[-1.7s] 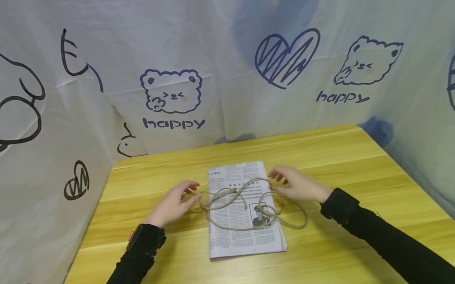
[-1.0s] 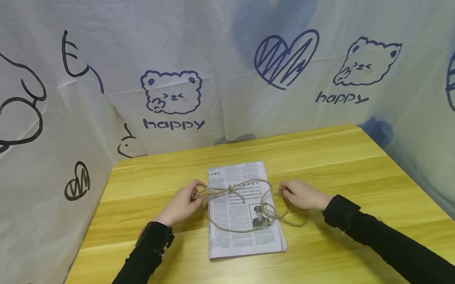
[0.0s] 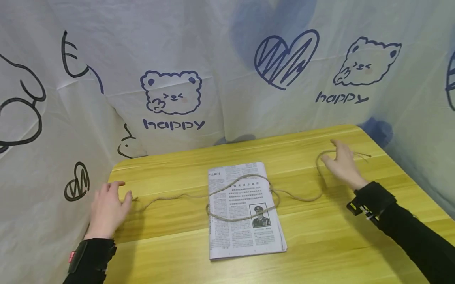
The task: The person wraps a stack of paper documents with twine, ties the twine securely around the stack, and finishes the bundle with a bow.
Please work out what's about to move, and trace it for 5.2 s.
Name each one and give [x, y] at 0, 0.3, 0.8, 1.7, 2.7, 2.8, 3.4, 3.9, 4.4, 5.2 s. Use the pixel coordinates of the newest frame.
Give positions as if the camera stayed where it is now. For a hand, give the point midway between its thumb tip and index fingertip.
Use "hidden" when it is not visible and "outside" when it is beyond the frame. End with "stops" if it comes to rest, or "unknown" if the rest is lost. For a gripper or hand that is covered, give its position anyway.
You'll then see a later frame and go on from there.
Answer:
left hand: [132, 184] [190, 189] [210, 199] [182, 206] [174, 198] [183, 197] [209, 198] [193, 203] [197, 196] [191, 210]
right hand: [318, 147] [268, 190] [258, 208] [290, 175] [289, 180] [280, 180] [261, 193] [269, 189] [268, 177] [268, 162]

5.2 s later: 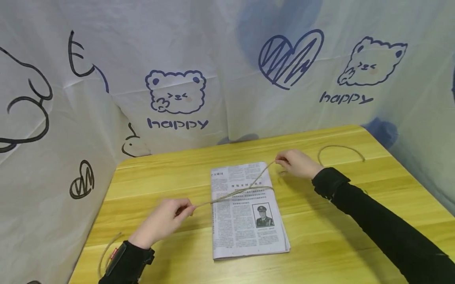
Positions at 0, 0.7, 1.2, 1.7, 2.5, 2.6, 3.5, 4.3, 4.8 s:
stack of folded newspapers: [247, 209] [247, 209] [247, 209] [247, 209] [247, 209] [247, 209] [240, 215] stops
length of brown twine: [243, 190] [245, 189] [248, 192] [248, 192] [248, 192] [248, 192] [247, 201] stops
left hand: [195, 209] [224, 238] [230, 229] [208, 207] [216, 189] [217, 189] [224, 183] [191, 203] [193, 213]
right hand: [272, 162] [252, 146] [250, 151] [269, 170] [261, 195] [262, 194] [263, 214] [265, 177] [270, 187]

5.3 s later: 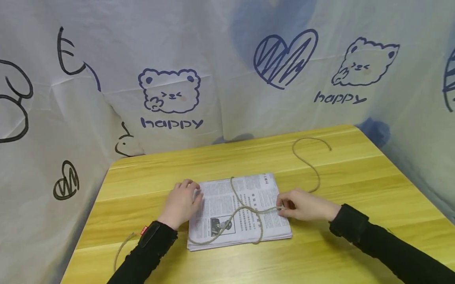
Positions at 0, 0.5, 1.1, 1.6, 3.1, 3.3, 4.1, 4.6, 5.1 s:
length of brown twine: [245, 207] [246, 205] [248, 207] [249, 209] [234, 205] [236, 206] [238, 204] stops
left hand: [203, 191] [223, 218] [248, 221] [241, 223] [192, 215] [191, 214] [167, 197] [140, 177] [142, 157]
right hand: [275, 208] [269, 192] [268, 196] [268, 197] [276, 195] [278, 194] [299, 173] [301, 174] [304, 161]

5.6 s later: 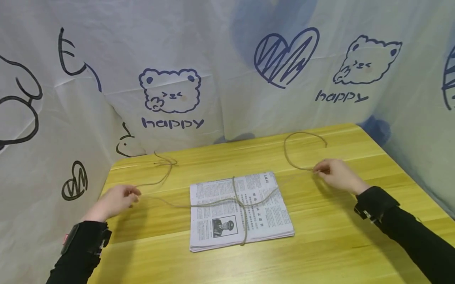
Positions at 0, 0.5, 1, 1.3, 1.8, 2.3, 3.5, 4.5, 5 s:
left hand: [143, 189] [179, 196] [199, 205] [196, 200] [194, 212] [193, 211] [201, 193] [203, 206] [204, 201]
right hand: [308, 170] [281, 182] [270, 198] [271, 193] [272, 195] [276, 195] [264, 180] [266, 188] [268, 185]

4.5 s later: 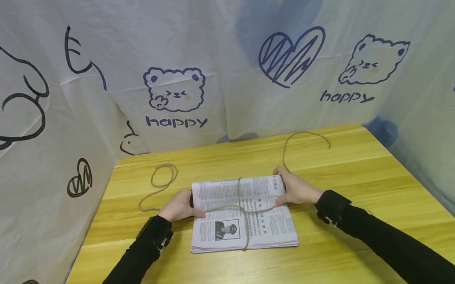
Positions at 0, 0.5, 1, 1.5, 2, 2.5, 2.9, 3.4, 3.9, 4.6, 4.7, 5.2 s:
stack of folded newspapers: [243, 214] [246, 214] [248, 217] [245, 203] [245, 192] [244, 209] stops
length of brown twine: [242, 209] [244, 209] [245, 211] [244, 201] [245, 189] [242, 206] stops
left hand: [206, 205] [207, 200] [206, 206] [201, 195] [190, 194] [194, 210] [195, 205] [180, 196] [165, 188] [155, 189] [151, 181] [164, 161]
right hand: [269, 188] [272, 185] [278, 192] [279, 177] [284, 179] [284, 193] [281, 193] [292, 178] [295, 178] [299, 162] [301, 153] [303, 144]

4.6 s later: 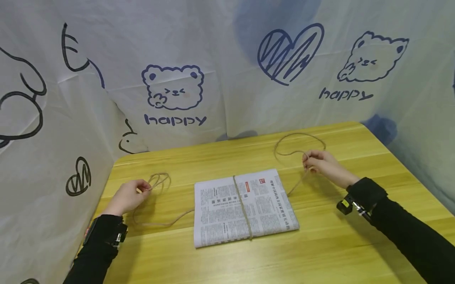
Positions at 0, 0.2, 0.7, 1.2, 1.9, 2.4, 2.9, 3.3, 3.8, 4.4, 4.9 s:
length of brown twine: [242, 205] [241, 205] [242, 204] [252, 184] [251, 184] [251, 184] [252, 185] [245, 185] [240, 189] [242, 187] [239, 185]
left hand: [154, 188] [150, 180] [163, 160] unknown
right hand: [298, 160] [300, 151] [302, 142] [304, 145] [296, 151] [297, 150] [285, 143] [242, 149] [235, 173] [273, 171] [286, 178]

